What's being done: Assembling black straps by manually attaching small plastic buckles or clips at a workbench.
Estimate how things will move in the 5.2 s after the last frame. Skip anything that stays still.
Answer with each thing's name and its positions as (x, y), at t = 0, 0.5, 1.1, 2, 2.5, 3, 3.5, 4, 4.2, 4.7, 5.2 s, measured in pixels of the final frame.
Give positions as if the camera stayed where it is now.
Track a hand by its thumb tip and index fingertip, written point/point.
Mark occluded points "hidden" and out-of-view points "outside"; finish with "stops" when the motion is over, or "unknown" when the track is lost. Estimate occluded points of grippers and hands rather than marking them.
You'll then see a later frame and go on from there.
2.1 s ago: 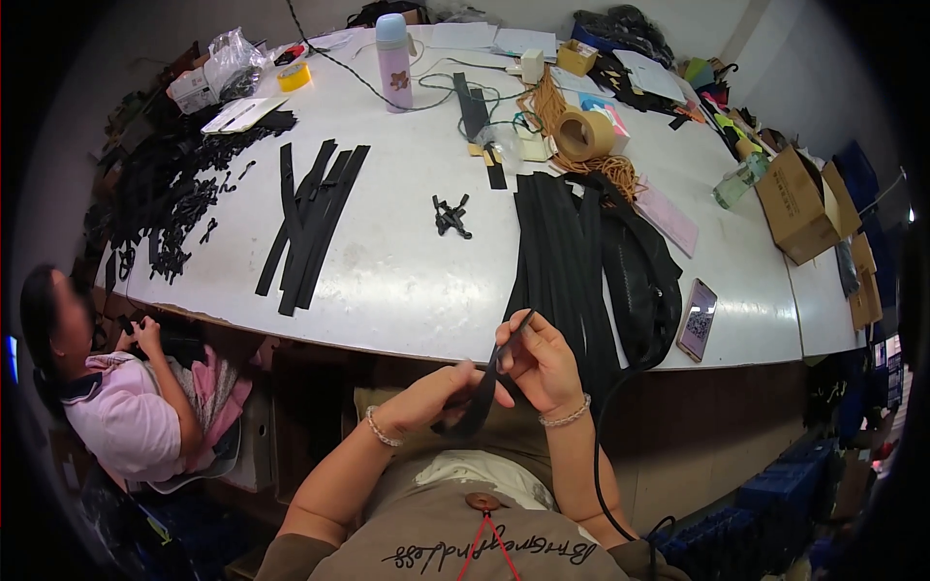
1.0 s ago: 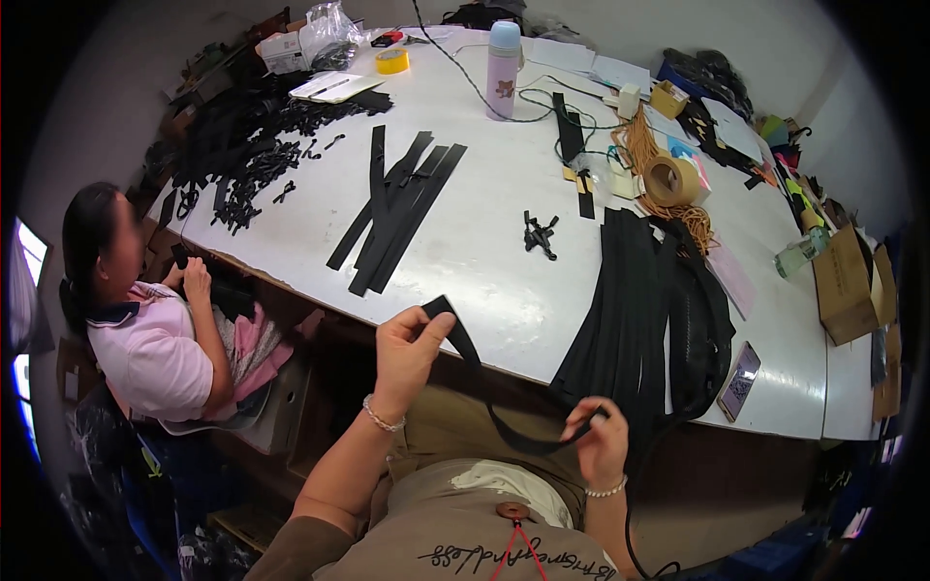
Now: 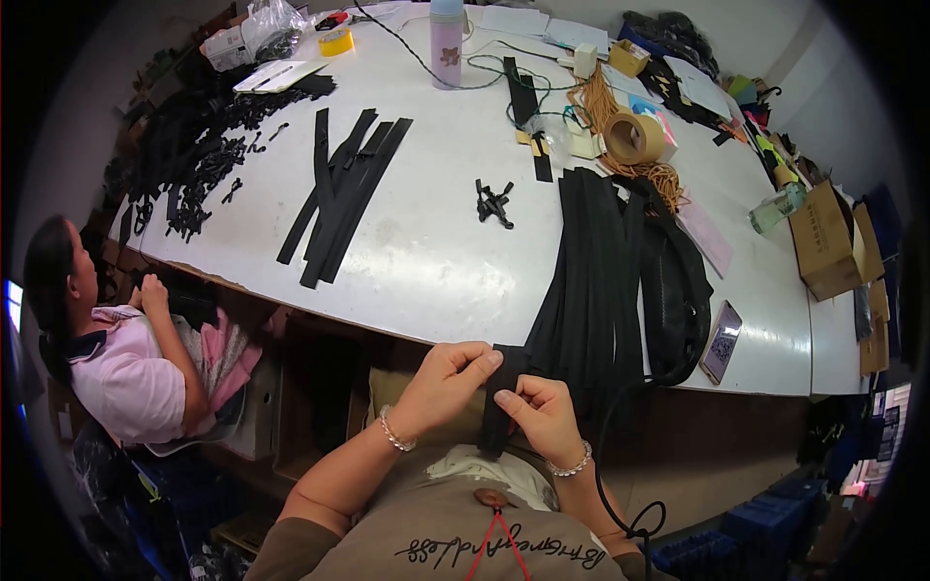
black zipper strap: (501, 399) (504, 407) (409, 412) (508, 355) (510, 360) (499, 403) (502, 398) (507, 385) (513, 386) (513, 377) (531, 403)
left hand: (498, 359)/(485, 379) (496, 358)/(490, 384) (226, 358)/(261, 396) (514, 386)/(508, 375) (502, 393)/(495, 382) (499, 373)/(503, 369) (511, 370)/(514, 365) (495, 344)/(499, 340) (496, 342)/(499, 344) (489, 343)/(501, 338) (495, 365)/(500, 333)
right hand: (500, 397)/(511, 413) (509, 396)/(502, 408) (526, 398)/(528, 394) (518, 357)/(528, 337) (513, 365)/(523, 358) (514, 383)/(515, 396) (528, 358)/(515, 377) (546, 344)/(525, 357) (555, 346)/(537, 359) (510, 368)/(517, 364) (543, 381)/(545, 374)

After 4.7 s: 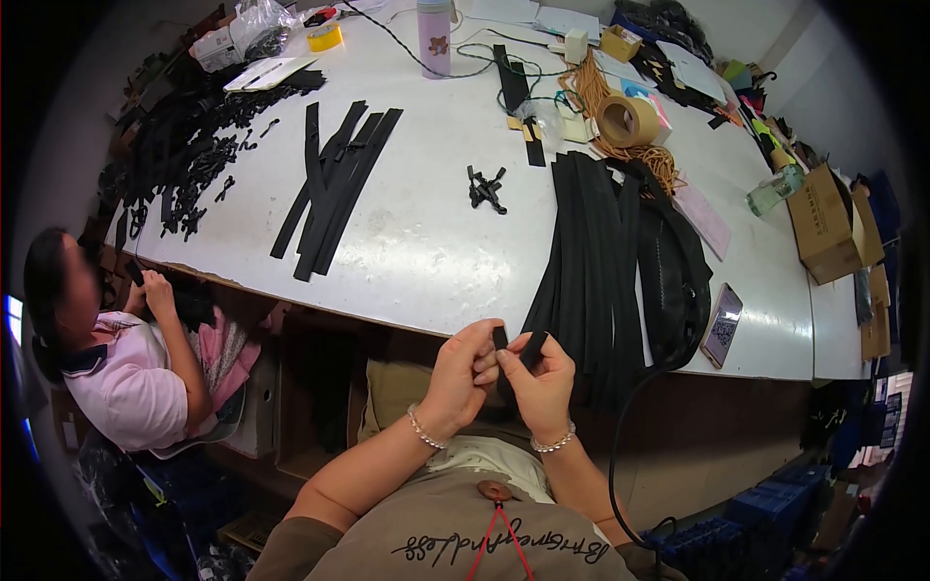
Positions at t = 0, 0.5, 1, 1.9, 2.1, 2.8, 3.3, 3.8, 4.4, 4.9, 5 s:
black zipper strap: (511, 363) (531, 389) (517, 387) (520, 388) (521, 389) (521, 389) (521, 391) (520, 376) (507, 390) stops
left hand: (487, 329)/(499, 325) (493, 351)/(497, 319) (497, 354)/(508, 337) (501, 367)/(513, 350) (501, 368)/(513, 350) (500, 372)/(513, 352) (501, 379)/(515, 360) (505, 372)/(513, 349) (504, 380)/(503, 372) stops
right hand: (508, 354)/(516, 350) (542, 367)/(544, 360) (520, 382)/(517, 373) (522, 378)/(524, 385) (524, 378)/(526, 385) (523, 376)/(522, 381) (523, 377)/(521, 385) (521, 378)/(519, 373) (523, 373)/(523, 358) stops

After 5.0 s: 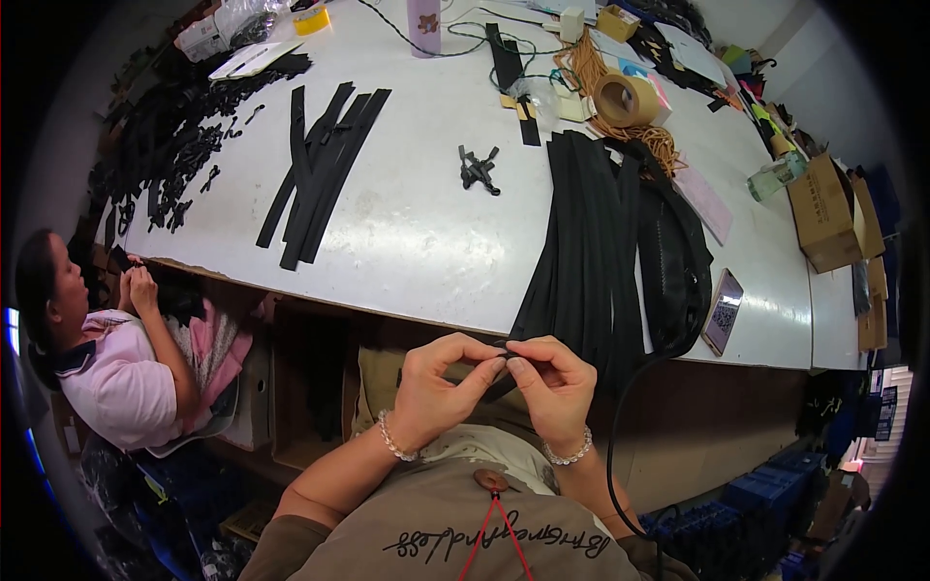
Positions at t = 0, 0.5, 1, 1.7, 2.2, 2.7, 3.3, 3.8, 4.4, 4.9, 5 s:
black zipper strap: (500, 381) (493, 388) (491, 390) (486, 374) (480, 372) (483, 382) (484, 381) (485, 385) (480, 378) (486, 361) (489, 357)
left hand: (499, 366)/(495, 358) (492, 368)/(491, 363) (493, 371)/(489, 367) (472, 344)/(478, 328) (474, 349)/(485, 335) (480, 360)/(490, 348) (483, 364)/(489, 354) (480, 367)/(486, 358) (476, 361)/(483, 352) (482, 343)/(486, 334) (484, 340)/(487, 332)
right hand: (514, 366)/(513, 348) (509, 370)/(510, 356) (508, 371)/(509, 359) (514, 360)/(500, 361) (504, 358)/(502, 370) (499, 366)/(504, 376) (499, 368)/(501, 375) (497, 375)/(504, 383) (494, 368)/(497, 373) (498, 359)/(503, 361) (501, 356)/(506, 358)

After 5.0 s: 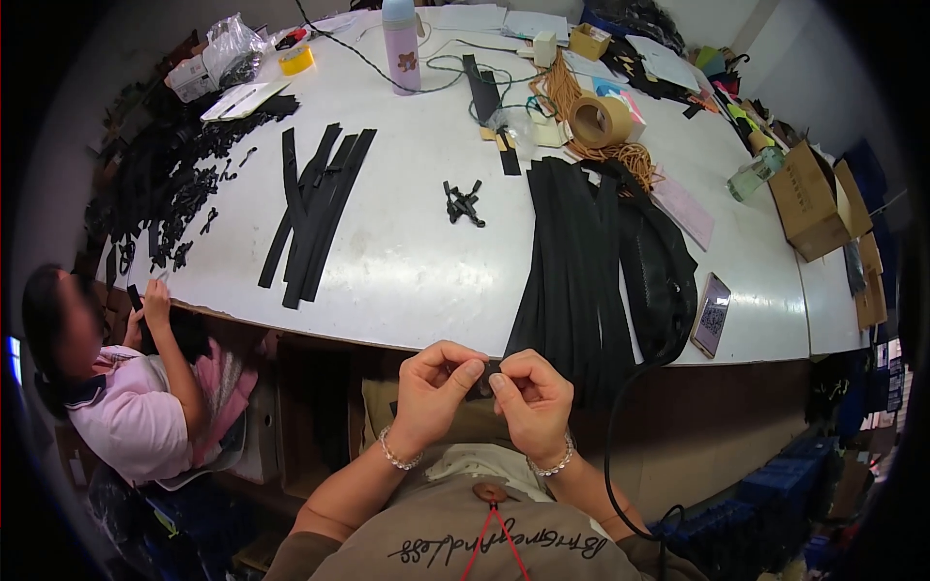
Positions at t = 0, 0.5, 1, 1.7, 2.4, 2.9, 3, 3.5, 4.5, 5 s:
black zipper strap: (484, 382) (490, 376) (501, 394) (491, 401) (498, 382) (493, 380) (492, 385) (485, 395) (483, 394) (477, 405)
left hand: (478, 367)/(481, 359) (489, 363)/(492, 353) (501, 384)/(500, 366) (501, 402)/(474, 379) (494, 385)/(491, 346) (488, 387)/(494, 364) (487, 392)/(494, 372) (481, 389)/(495, 369) (474, 381)/(485, 366) (474, 385)/(482, 380)
right hand: (495, 380)/(500, 382) (506, 359)/(506, 363) (523, 380)/(516, 365) (512, 399)/(510, 388) (513, 388)/(516, 372) (498, 391)/(501, 386) (500, 394)/(504, 387) (493, 403)/(497, 399) stops

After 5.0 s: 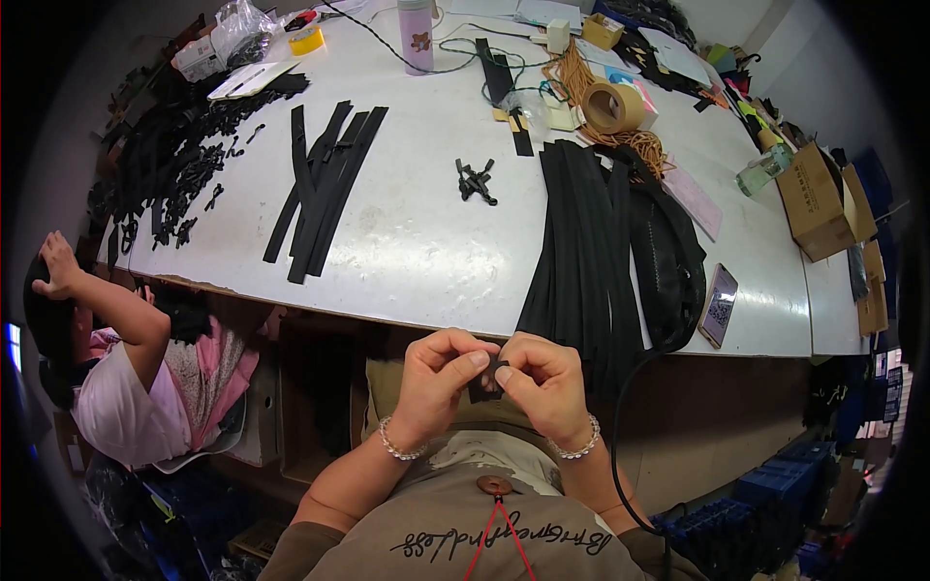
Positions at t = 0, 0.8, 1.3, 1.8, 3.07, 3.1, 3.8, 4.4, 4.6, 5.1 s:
small black zipper slider: hidden hidden (486, 346) hidden hidden hidden hidden (503, 383) hidden hidden
left hand: (486, 360)/(495, 355) (490, 366)/(498, 359) (493, 387)/(478, 361) (497, 387)/(466, 370) (495, 388)/(493, 381) (496, 388)/(493, 382) (495, 389)/(497, 384) (490, 388)/(495, 379) (487, 385)/(491, 367) (487, 360)/(493, 352)
right hand: (502, 373)/(508, 382) (505, 374)/(507, 379) (505, 386)/(510, 361) (509, 377)/(502, 362) (506, 382)/(505, 372) (505, 383)/(504, 372) (502, 391)/(508, 375) (501, 398)/(522, 371) (504, 393)/(526, 366) (502, 376)/(503, 380)

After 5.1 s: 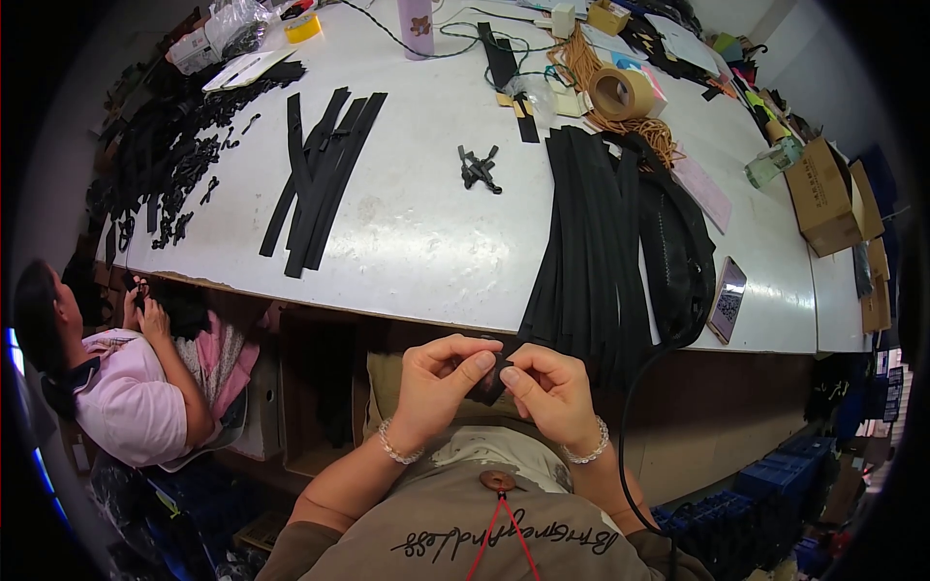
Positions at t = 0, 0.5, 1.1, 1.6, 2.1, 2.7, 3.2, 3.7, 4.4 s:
black zipper strap: (490, 382) (494, 384) (488, 380) (475, 385) (479, 383) (483, 396) (475, 386) (473, 375) (471, 375)
small black zipper slider: hidden hidden (491, 375) (488, 405) (483, 381) (482, 370) (481, 361) (482, 342) (482, 345)
left hand: (491, 359)/(497, 350) (493, 372)/(498, 365) (483, 383)/(480, 366) (476, 411)/(472, 405) (477, 391)/(472, 383) (482, 392)/(488, 378) (478, 370)/(480, 357) (475, 344)/(478, 344) (475, 347)/(477, 348)
right hand: (506, 375)/(507, 379) (511, 378)/(513, 384) (505, 378)/(502, 379) (502, 403)/(500, 399) (494, 390)/(494, 386) (498, 393)/(499, 391) (491, 361)/(488, 367) (491, 346)/(487, 347) (493, 342)/(491, 345)

